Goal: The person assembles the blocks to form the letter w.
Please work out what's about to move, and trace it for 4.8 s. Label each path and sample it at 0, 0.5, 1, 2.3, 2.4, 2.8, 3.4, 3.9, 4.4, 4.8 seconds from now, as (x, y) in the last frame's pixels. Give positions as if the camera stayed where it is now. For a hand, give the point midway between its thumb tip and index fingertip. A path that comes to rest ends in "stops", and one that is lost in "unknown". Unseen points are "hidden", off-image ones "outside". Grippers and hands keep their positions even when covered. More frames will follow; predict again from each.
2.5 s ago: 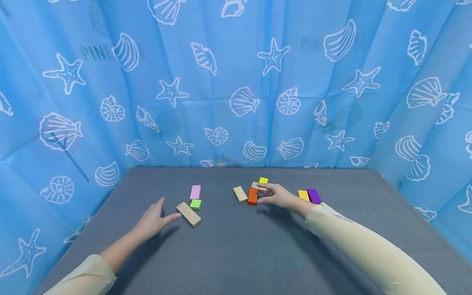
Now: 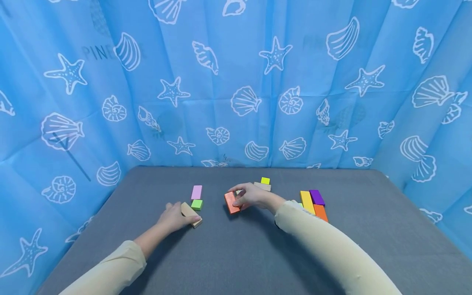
orange rectangular block: (232, 202) (224, 207) (222, 210) stops
long wooden block: (190, 215) (190, 215) (191, 214) (205, 226) (209, 230) (222, 237) (225, 238) (229, 237) stops
left hand: (193, 212) (193, 212) (193, 212) (205, 222) (209, 223) (222, 230) (226, 237) (233, 238) stops
right hand: (235, 199) (226, 203) stops

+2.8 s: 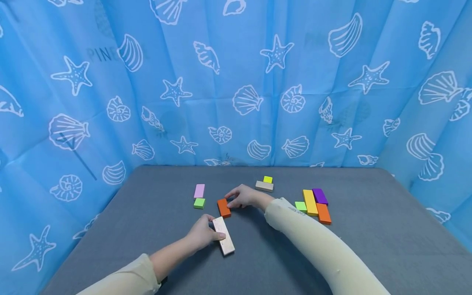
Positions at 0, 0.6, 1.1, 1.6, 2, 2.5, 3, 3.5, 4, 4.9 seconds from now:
left hand: (224, 228) (228, 235) (235, 236) (238, 237) (238, 237) (237, 236) (232, 228) (232, 229) (237, 238) (238, 238)
right hand: (230, 202) (230, 202) (230, 202) (229, 204) (229, 204) (228, 204) (229, 204) (229, 204) (229, 204) (204, 204)

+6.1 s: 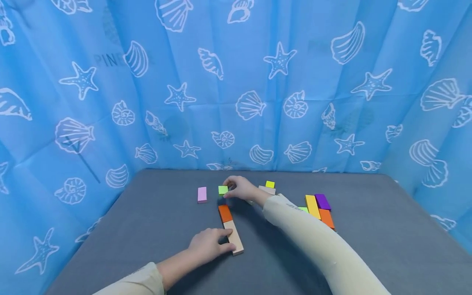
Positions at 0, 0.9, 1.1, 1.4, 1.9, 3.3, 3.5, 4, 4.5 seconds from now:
green square block: (223, 190) (252, 224) (253, 241) (252, 250) (251, 256) stops
left hand: (240, 240) (234, 225) stops
right hand: (227, 192) (257, 227) (258, 242) (258, 252) (257, 257) (255, 238) (257, 220) (256, 202) (256, 199)

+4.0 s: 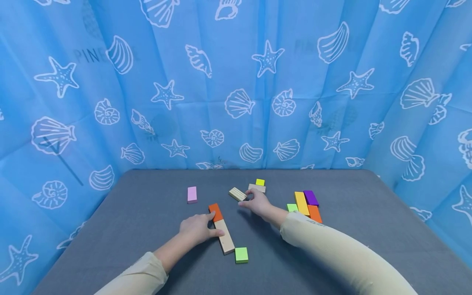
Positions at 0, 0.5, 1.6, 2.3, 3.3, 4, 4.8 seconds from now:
striped wooden block: (237, 194) (238, 194) (243, 194) (251, 196) (251, 216) (252, 229) (252, 234)
right hand: (246, 200) (247, 198) (251, 194) (262, 193) (256, 208) (254, 222) (256, 230)

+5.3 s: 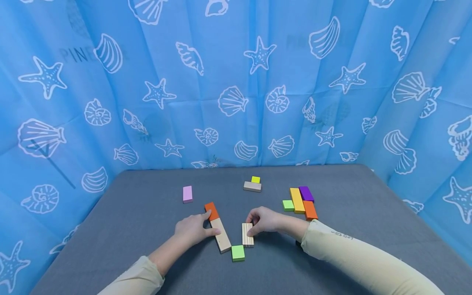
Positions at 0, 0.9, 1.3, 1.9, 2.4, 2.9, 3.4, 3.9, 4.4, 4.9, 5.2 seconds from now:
short plain wooden block: (252, 186) (252, 186) (252, 186) (252, 186) (252, 186) (254, 186) (257, 184) (254, 191) (251, 205) (249, 211) (247, 213)
right hand: (252, 231) (253, 214) (260, 193) (263, 186) (263, 187) (265, 188) (268, 180) (263, 185) (258, 198) (253, 207) (252, 209)

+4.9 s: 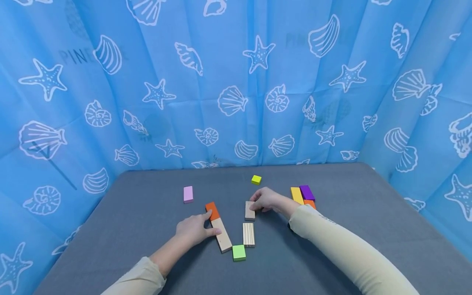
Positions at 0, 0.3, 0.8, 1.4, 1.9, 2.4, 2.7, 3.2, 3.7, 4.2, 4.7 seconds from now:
yellow square block: (256, 179) (256, 179) (256, 179) (256, 179) (256, 179) (257, 179) (255, 180) (256, 183) (256, 190) (256, 197) (255, 201)
left hand: (220, 223) (220, 222) (220, 223) (220, 223) (220, 223) (221, 223) (221, 223) (220, 223) (225, 224) (252, 227) (253, 230)
right hand: (254, 206) (252, 208) (252, 210) (251, 204) (260, 179) (263, 178) (262, 181) (263, 182) (263, 190) (262, 196) (260, 201)

